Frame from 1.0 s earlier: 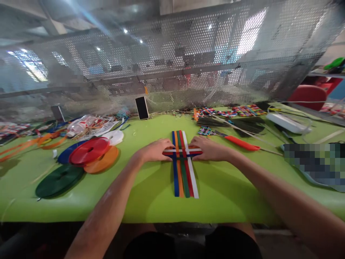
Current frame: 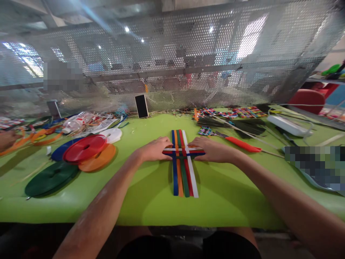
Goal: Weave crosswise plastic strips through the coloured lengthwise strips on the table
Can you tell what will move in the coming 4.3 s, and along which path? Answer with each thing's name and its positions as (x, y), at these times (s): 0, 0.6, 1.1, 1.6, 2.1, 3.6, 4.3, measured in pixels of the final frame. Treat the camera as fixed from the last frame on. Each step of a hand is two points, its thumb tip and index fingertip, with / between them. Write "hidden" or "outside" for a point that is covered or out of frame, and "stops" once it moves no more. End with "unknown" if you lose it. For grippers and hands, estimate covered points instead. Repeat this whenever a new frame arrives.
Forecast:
left hand: (172, 160)/(174, 150) (173, 160)/(175, 150) (172, 160)/(176, 148) (172, 159)/(176, 148) (173, 158)/(177, 150) (181, 163)/(174, 151) (181, 163)/(180, 150)

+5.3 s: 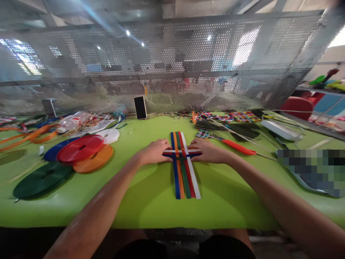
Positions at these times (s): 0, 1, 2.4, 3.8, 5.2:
left hand: (173, 161)/(173, 151) (173, 160)/(172, 152) (177, 162)/(176, 151) (173, 163)/(173, 151) (166, 154)/(174, 141)
right hand: (189, 160)/(186, 152) (189, 160)/(186, 153) (186, 160)/(182, 148) (190, 157)/(186, 148) (193, 154)/(186, 140)

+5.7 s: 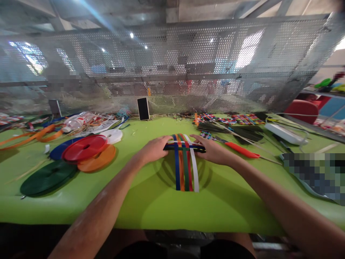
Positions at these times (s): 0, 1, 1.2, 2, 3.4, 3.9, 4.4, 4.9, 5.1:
woven cross of coloured plastic strips: (184, 146) (184, 146) (183, 144) (181, 137) (183, 141) (181, 142) (180, 147) stops
left hand: (165, 151)/(173, 140) (169, 149)/(167, 150) (168, 147)/(166, 148) (166, 139)/(166, 145) (162, 141)/(162, 143) (167, 149)/(167, 142) (173, 150)/(173, 136) (178, 151)/(177, 141) (173, 153)/(175, 145)
right hand: (196, 152)/(188, 136) (200, 151)/(201, 153) (198, 150)/(201, 150) (202, 144)/(201, 146) (206, 138)/(207, 139) (205, 144)/(204, 142) (194, 145)/(191, 137) (186, 151)/(183, 144) (187, 152)/(184, 144)

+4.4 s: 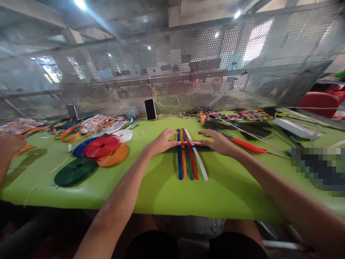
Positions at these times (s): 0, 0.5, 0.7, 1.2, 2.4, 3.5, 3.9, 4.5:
left hand: (179, 146)/(178, 133) (183, 147)/(183, 138) (179, 149)/(180, 142) (183, 153)/(184, 144) (178, 153)/(182, 145) (180, 153)/(182, 146) (179, 153)/(183, 145) (179, 154)/(182, 148)
right hand: (199, 142)/(195, 134) (192, 148)/(188, 141) (193, 148)/(189, 141) (191, 151)/(187, 143) (196, 151)/(191, 143) (196, 152)/(190, 144) (196, 152)/(190, 144) (196, 152)/(192, 149)

